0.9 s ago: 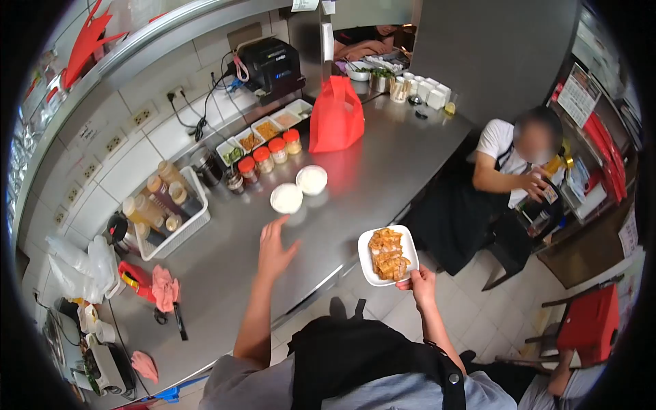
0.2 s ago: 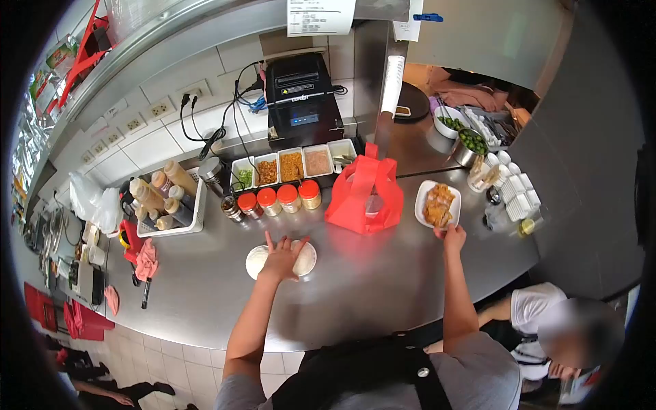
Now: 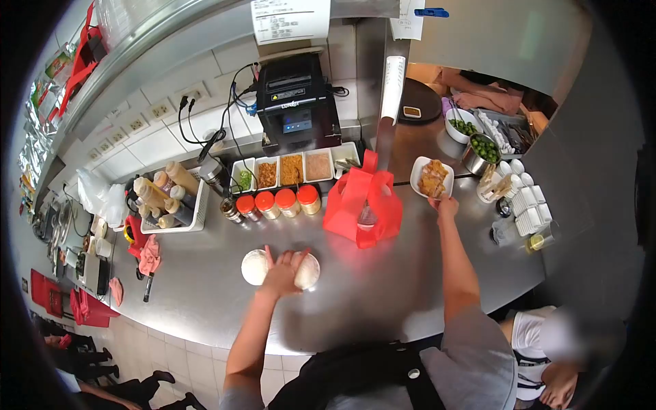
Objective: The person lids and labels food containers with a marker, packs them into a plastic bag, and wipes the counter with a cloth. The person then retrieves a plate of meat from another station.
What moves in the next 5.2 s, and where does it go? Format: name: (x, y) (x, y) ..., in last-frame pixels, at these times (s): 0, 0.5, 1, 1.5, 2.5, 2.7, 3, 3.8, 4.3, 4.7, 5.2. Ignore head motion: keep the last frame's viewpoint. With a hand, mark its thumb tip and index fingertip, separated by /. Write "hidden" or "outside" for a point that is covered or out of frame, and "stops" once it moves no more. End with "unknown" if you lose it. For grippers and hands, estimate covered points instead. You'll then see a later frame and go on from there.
white square plate of fried meat: (432, 178) (417, 150) (417, 150) (417, 150) hidden hidden hidden hidden hidden hidden hidden
small white bowl of rice: (303, 270) (394, 257) (408, 252) (437, 189) (418, 157) (418, 157) (418, 157) (418, 157) (418, 157) hidden hidden
small white bowl of rice: (257, 266) (257, 266) (257, 266) (317, 279) (422, 255) (426, 229) (414, 190) (404, 160) (404, 160) hidden hidden
red takeout bag: (363, 206) (363, 206) (363, 206) (363, 206) (363, 206) (363, 206) (363, 206) (349, 206) (418, 226) (449, 176) (428, 134)
left hand: (301, 294)/(306, 250) (339, 287)/(324, 262) (223, 261)/(237, 254) (279, 284)/(298, 276) (331, 295)/(356, 295) (312, 302)/(338, 298) (308, 303)/(325, 299) (329, 309)/(334, 302) (326, 320)/(331, 313) (325, 316)/(331, 314) (332, 321)/(331, 315)
right hand: (443, 193)/(440, 194) (429, 216)/(429, 206) (394, 269)/(429, 232) (424, 201)/(456, 178) (414, 272)/(437, 231) (419, 243)/(442, 207) (409, 202)/(427, 168) (351, 191)/(351, 174) (441, 163)/(436, 161) (465, 123)/(463, 119) (432, 96)/(449, 88)

